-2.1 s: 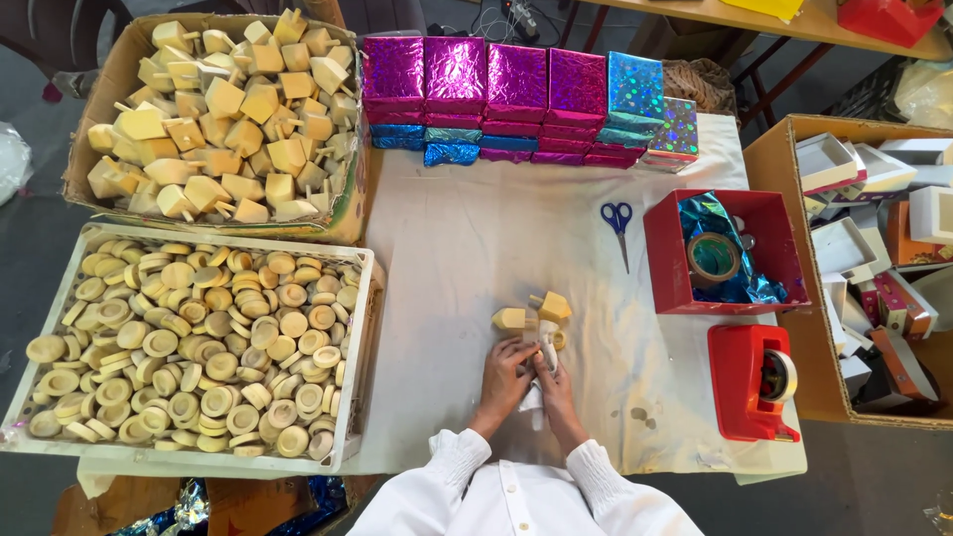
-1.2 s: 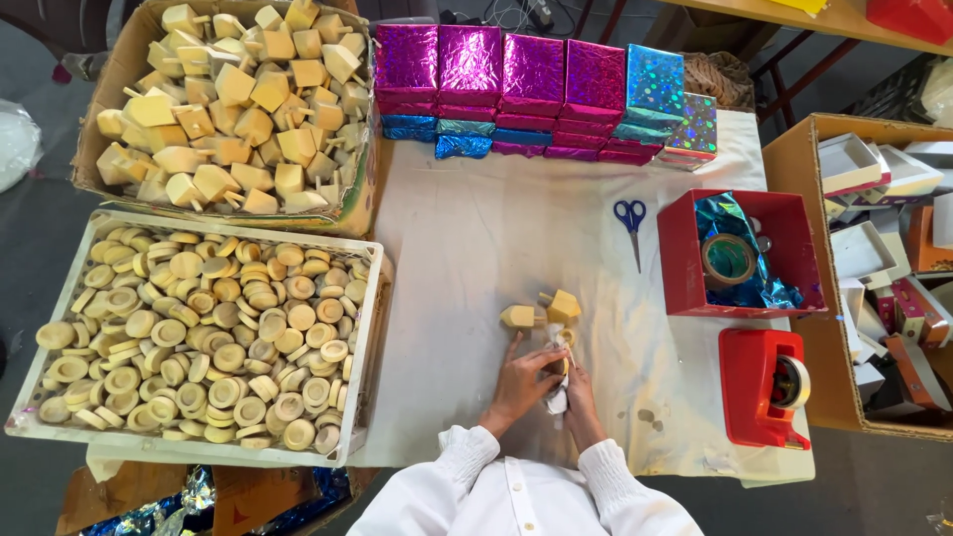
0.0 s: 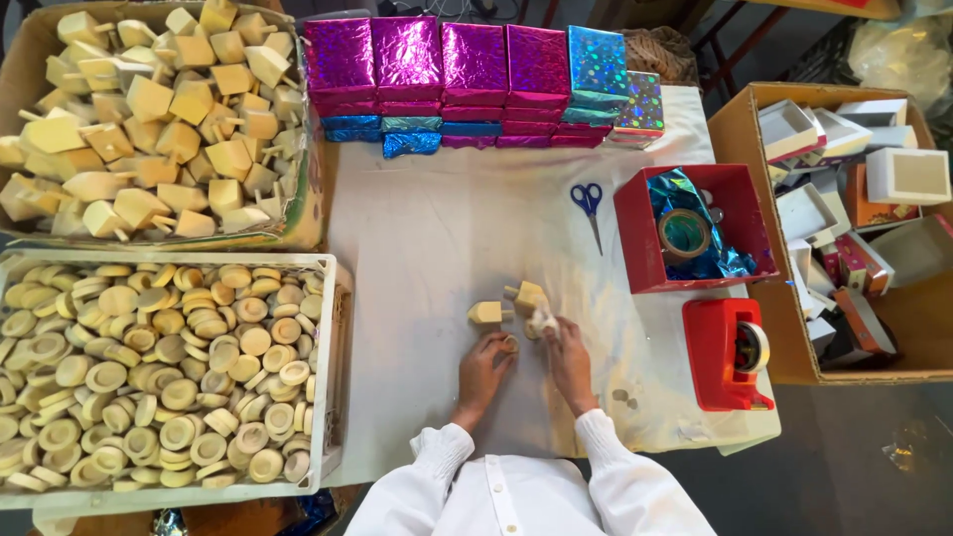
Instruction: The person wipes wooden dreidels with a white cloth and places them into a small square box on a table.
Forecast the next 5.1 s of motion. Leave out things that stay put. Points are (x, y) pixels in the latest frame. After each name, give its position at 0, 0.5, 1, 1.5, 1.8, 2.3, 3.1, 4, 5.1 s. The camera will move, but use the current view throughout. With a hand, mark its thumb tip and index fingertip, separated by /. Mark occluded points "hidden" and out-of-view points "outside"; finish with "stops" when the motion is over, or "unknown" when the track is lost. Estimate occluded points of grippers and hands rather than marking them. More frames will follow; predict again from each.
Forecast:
white cloth: (541, 319) (532, 319) (525, 331) (521, 333) (537, 332) (534, 340) (532, 345) (537, 359) (544, 338)
left hand: (514, 358)/(509, 344) (513, 355)/(510, 343) (499, 347)/(497, 340) (506, 346)/(505, 340) (503, 345)/(503, 340) (505, 343)/(505, 338) (522, 351)/(528, 343) (532, 370)/(521, 326) (532, 372)/(511, 341)
right hand: (553, 328)/(559, 318) (526, 322)/(533, 309) (523, 341)/(528, 324) (523, 348)/(528, 323) (538, 341)/(544, 325) (529, 356)/(537, 335) (538, 327)/(533, 328) (539, 335)/(534, 333) (535, 341)/(531, 337)

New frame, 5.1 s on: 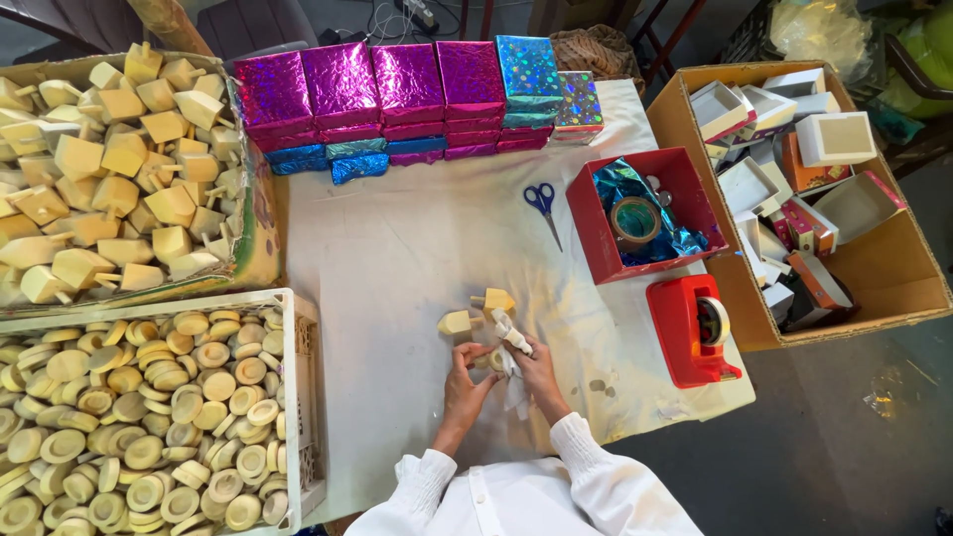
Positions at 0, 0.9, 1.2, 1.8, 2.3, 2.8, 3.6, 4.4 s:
white cloth: (512, 339) (530, 377) (524, 352) (551, 335) (603, 319) (553, 329) (527, 348) (455, 358)
small square white box: hidden hidden hidden hidden hidden hidden (906, 215) (592, 357)
small round wooden disc: (502, 360) (498, 353) (503, 338) stops
left hand: (502, 374)/(477, 347) (486, 366)/(484, 344) (537, 391)/(520, 388) (549, 358)/(545, 352) (620, 332)/(607, 291) (555, 335)/(544, 328) (530, 352)/(512, 348) (454, 364)/(441, 361)
right hand: (504, 343)/(500, 340) (531, 365)/(540, 346) (529, 353)/(527, 340) (564, 356)/(567, 332) (630, 319)/(599, 316) (805, 266)/(813, 262) (925, 240)/(911, 231) (618, 402)/(594, 389)

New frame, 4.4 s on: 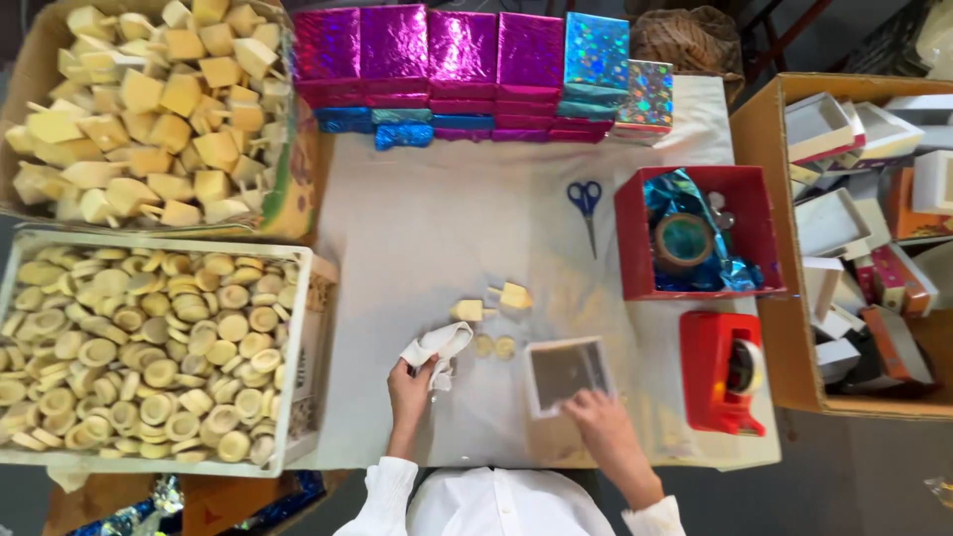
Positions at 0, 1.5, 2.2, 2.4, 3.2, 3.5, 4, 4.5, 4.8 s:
white cloth: (438, 348) (509, 346) (494, 350) (484, 350) (484, 348) (503, 357) (473, 352) (487, 352) (472, 353)
small square white box: (567, 375) (489, 359) stops
left hand: (434, 355)/(425, 349) (486, 393)/(457, 335) (484, 384)/(460, 327) (484, 384)/(460, 323) (467, 357)/(462, 321) (480, 403)/(462, 337) (475, 398)/(444, 332) stops
right hand: (584, 425)/(562, 408) (530, 367)/(526, 338) (511, 359)/(505, 341) (492, 357)/(486, 335) (484, 363)/(475, 344) (508, 364)/(506, 351) (478, 373)/(464, 349) (482, 356)/(485, 340) (477, 369)/(462, 355)

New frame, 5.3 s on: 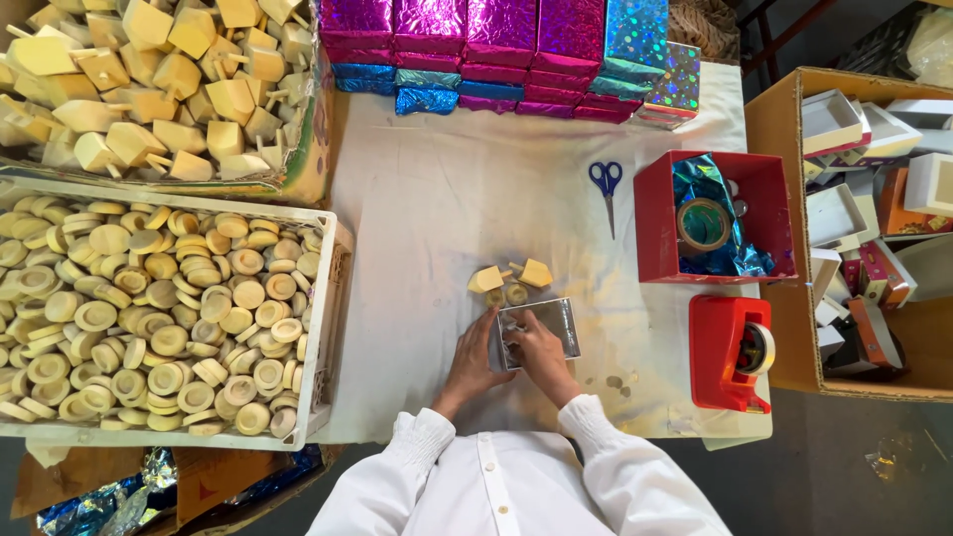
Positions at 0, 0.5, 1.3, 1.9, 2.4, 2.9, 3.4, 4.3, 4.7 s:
right hand: (518, 349)/(506, 337) (510, 351)/(501, 329) (541, 330)/(551, 317) (513, 349)/(513, 343) (536, 328)/(539, 316) (520, 358)/(506, 350) (535, 355)/(523, 356) (527, 339)/(520, 319) (517, 360)/(512, 358)

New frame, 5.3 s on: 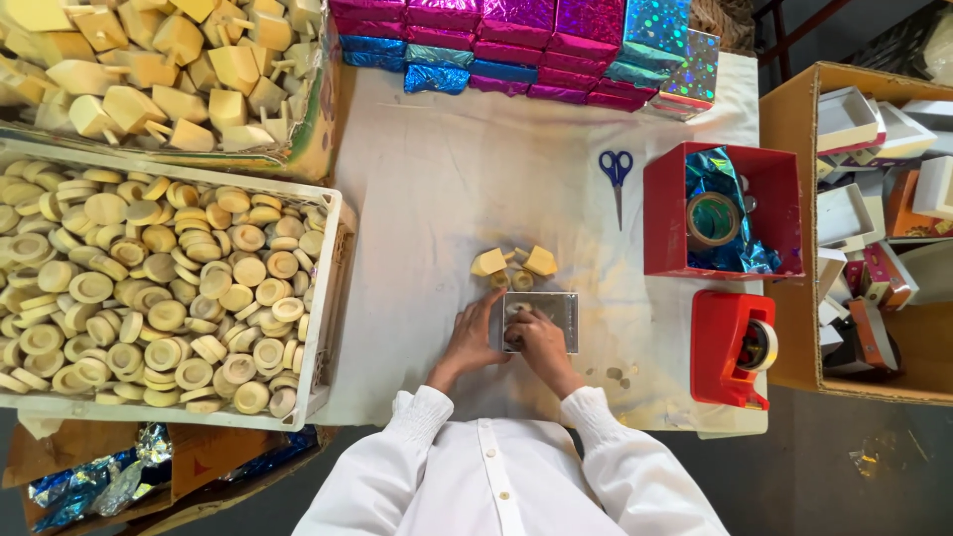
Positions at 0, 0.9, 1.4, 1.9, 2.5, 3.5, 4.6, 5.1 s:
white cloth: (518, 317) (535, 317) (517, 321) (543, 308) (517, 319) (515, 314) (517, 321) (598, 297)
right hand: (518, 342)/(510, 339) (541, 332)/(540, 315) (514, 338)/(507, 323) (556, 325)/(548, 303) (522, 337)/(510, 323) (520, 324)/(510, 311) (508, 336)/(508, 317) (612, 295)/(601, 281)

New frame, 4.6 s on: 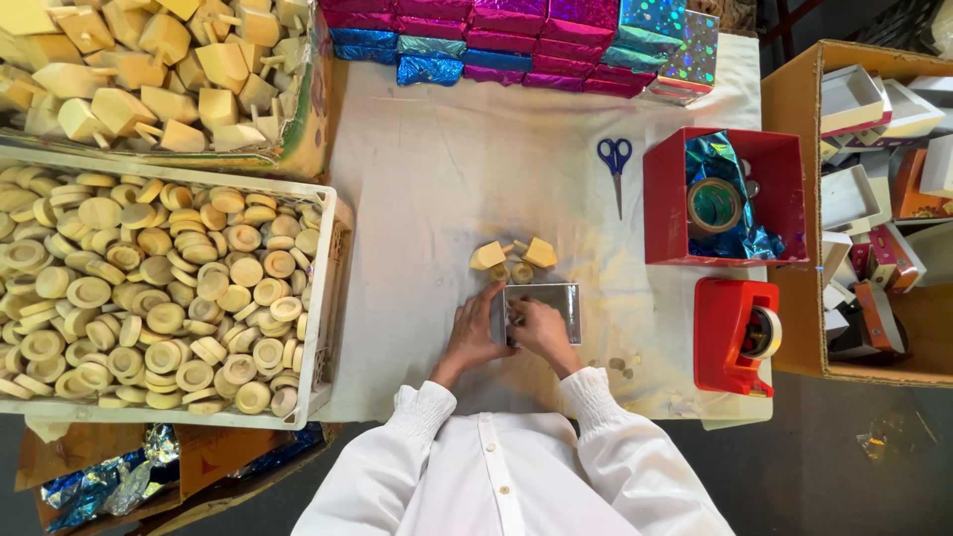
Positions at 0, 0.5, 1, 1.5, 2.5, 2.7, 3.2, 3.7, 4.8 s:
white cloth: (518, 313) (599, 286) (534, 311) (515, 311) (644, 272) (624, 276) (632, 279) stops
wooden dreidel: (487, 256) (487, 256) (487, 256) (487, 256) (487, 256) (487, 256) (487, 256) (488, 252) (527, 318)
left hand: (516, 354)/(500, 281) (516, 353)/(500, 282) (512, 351)/(498, 282) (511, 350)/(499, 281) (511, 351)/(499, 280) (511, 351)/(499, 280) (507, 349)/(495, 279) (490, 279)/(480, 254) (527, 335)/(528, 293)
right hand: (509, 327)/(510, 308) (613, 284)/(602, 270) (544, 305)/(542, 290) (519, 329)/(509, 319) (627, 289)/(640, 271) (604, 301)/(617, 280) (570, 313)/(578, 297) (570, 319)/(573, 303) (554, 315)/(547, 304)

